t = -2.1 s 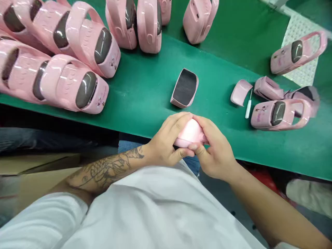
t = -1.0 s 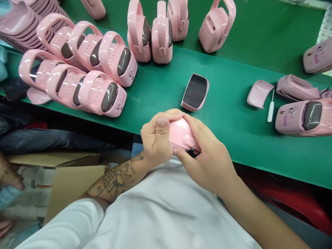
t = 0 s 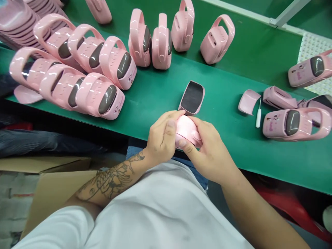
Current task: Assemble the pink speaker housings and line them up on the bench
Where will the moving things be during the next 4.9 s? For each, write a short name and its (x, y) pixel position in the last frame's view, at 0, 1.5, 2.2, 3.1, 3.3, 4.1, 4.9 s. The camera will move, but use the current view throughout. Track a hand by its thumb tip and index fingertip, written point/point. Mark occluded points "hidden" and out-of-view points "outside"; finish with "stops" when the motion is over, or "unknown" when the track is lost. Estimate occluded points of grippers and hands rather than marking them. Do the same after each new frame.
pink speaker housing with handle: (187, 131) (180, 130) (174, 127) (173, 133) (174, 131) (206, 134) hidden
pink speaker housing with handle: (183, 27) (183, 27) (183, 27) (183, 27) (183, 27) (183, 27) (221, 11)
left hand: (173, 123)/(188, 113) (168, 116)/(179, 115) (172, 142)/(167, 102) (177, 148)/(176, 120) (175, 149)/(174, 121) (187, 146)/(194, 121) (220, 39)/(215, 12)
right hand: (175, 142)/(181, 120) (174, 141)/(181, 117) (176, 145)/(181, 114) (179, 143)/(176, 114) (182, 147)/(180, 114) (195, 147)/(207, 124) (273, 39)/(285, 40)

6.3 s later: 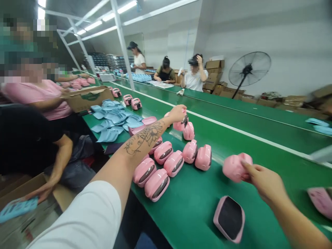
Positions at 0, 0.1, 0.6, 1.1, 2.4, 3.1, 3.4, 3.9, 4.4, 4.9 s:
pink speaker housing with handle: (180, 122) (178, 124) (177, 138) (178, 139) (181, 139) stops
pink speaker housing with handle: (231, 168) (227, 167) (214, 167) (211, 166) (216, 167) stops
pink speaker housing with handle: (188, 131) (188, 131) (188, 131) (188, 131) (200, 220) (202, 213) (201, 216) (197, 213) (207, 239) (209, 244)
pink cover panel with black lining: (229, 219) (229, 219) (229, 219) (229, 219) (235, 215) (239, 217) (240, 219) (259, 217) (232, 221) outside
left hand: (188, 113)/(187, 109) (189, 116)/(187, 112) (184, 133)/(183, 129) (186, 132)/(183, 127) (195, 186)/(200, 191) (201, 213)/(201, 213) (199, 228)/(199, 213) (191, 238)/(201, 194) (200, 207)/(214, 230) (212, 248)/(218, 230)

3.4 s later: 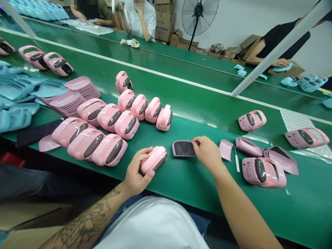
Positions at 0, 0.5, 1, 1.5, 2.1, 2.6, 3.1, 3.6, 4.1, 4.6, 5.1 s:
pink speaker housing with handle: (154, 160) (152, 160) (157, 171) (157, 174) (161, 178) (161, 181) (161, 185) (163, 177) (159, 178) (157, 171) (167, 169)
pink cover panel with black lining: (185, 149) (194, 141) (173, 151) (165, 174) (170, 179) (169, 183) (169, 188) (171, 181) (167, 183) (162, 176) (168, 180)
left hand: (152, 169)/(151, 158) (150, 177)/(154, 144) (150, 154)/(164, 164) (155, 177)/(166, 162) (167, 173)/(173, 161) (170, 182)/(175, 166) (171, 188)/(171, 165) (173, 179)/(171, 161) (170, 180)/(170, 159) (161, 188)/(159, 152) (171, 188)/(161, 154)
right hand: (193, 142)/(192, 144) (205, 140)/(207, 143) (187, 160)/(188, 160) (171, 198)/(171, 180) (167, 207)/(173, 166) (165, 208)/(172, 171) (165, 212)/(173, 177) (165, 207)/(175, 165) (161, 205)/(167, 169) (172, 189)/(180, 161) (178, 174)/(176, 160)

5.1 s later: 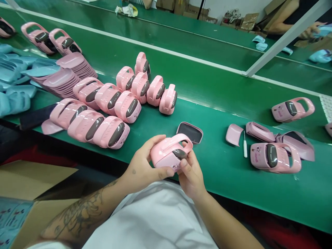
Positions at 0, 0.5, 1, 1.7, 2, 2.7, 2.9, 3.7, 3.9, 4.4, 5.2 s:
pink speaker housing with handle: (170, 153) (169, 159) (168, 167) (166, 160) (169, 164) (189, 169) (189, 156) (180, 165) (179, 165) (189, 172) (200, 166)
pink cover panel with black lining: (172, 163) (166, 168) (164, 175) (163, 168) (167, 171) (180, 163) (185, 161) (183, 173) (183, 173) (193, 180) (216, 113)
left hand: (175, 170)/(164, 137) (173, 171)/(166, 145) (169, 189)/(169, 148) (169, 186)/(169, 144) (172, 186)/(172, 150) (190, 196)/(194, 157) (178, 166)/(179, 142) (181, 179)/(184, 149) (184, 182)/(185, 154) (184, 178)/(189, 151) (183, 175)/(187, 150)
right hand: (183, 157)/(179, 143) (172, 170)/(181, 141) (173, 180)/(176, 160) (170, 180)/(177, 153) (172, 177)/(177, 153) (185, 182)/(183, 159) (187, 174)/(194, 144) (180, 178)/(180, 148) (180, 177)/(179, 153) (187, 176)/(189, 148) (202, 175)/(206, 153)

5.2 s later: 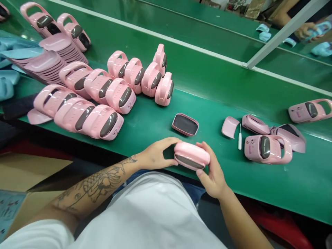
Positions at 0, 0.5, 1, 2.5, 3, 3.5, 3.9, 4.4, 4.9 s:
pink speaker housing with handle: (191, 156) (231, 74) (241, 89) stops
pink speaker housing with handle: (160, 57) (160, 57) (160, 57) (160, 57) (175, 63) (173, 100) (170, 147) (165, 152) (162, 158)
pink cover panel with black lining: (209, 106) (220, 81) (233, 93) stops
pink cover panel with black lining: (185, 124) (185, 124) (185, 124) (214, 111) (228, 108) (263, 118) (214, 141) (179, 151) (173, 159)
left hand: (177, 167)/(182, 143) (175, 128)/(179, 105) (177, 130)/(185, 115) (206, 124)/(214, 96) (184, 59)/(175, 57) unknown
right hand: (195, 167)/(201, 145) (222, 86)/(228, 88) (208, 99)/(209, 95) (241, 106)/(208, 104) (256, 106)/(224, 97) (303, 123)/(267, 97) (242, 146)/(212, 125) (173, 177)/(181, 135) (164, 189)/(174, 142)

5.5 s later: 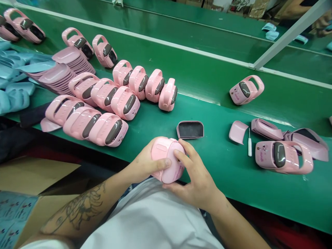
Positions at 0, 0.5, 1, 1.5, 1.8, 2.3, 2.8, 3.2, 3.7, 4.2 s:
pink speaker housing with handle: (167, 159) (169, 163) (173, 161) (172, 164) (171, 166) (173, 152) (180, 157) (179, 159) (175, 160) (176, 160)
pink cover panel with black lining: (174, 163) (176, 167) (181, 163) (179, 166) (177, 169) (176, 156) (177, 169) (176, 172) (165, 165) (166, 164)
left hand: (174, 161)/(177, 144) (174, 166)/(172, 144) (184, 162)/(182, 148) (183, 167)/(177, 145) (180, 170)/(174, 145) (166, 167)/(168, 131) (178, 163)/(179, 141) (176, 168)/(174, 139) (177, 171)/(177, 146) (179, 171)/(180, 147)
right hand: (164, 186)/(175, 150) (167, 186)/(178, 155) (170, 185)/(182, 149) (168, 188)/(181, 157) (167, 187)/(177, 161) (198, 165)/(180, 146) (189, 169)/(185, 145) (185, 173)/(187, 145) (176, 170)/(183, 153) (173, 173)/(190, 168)

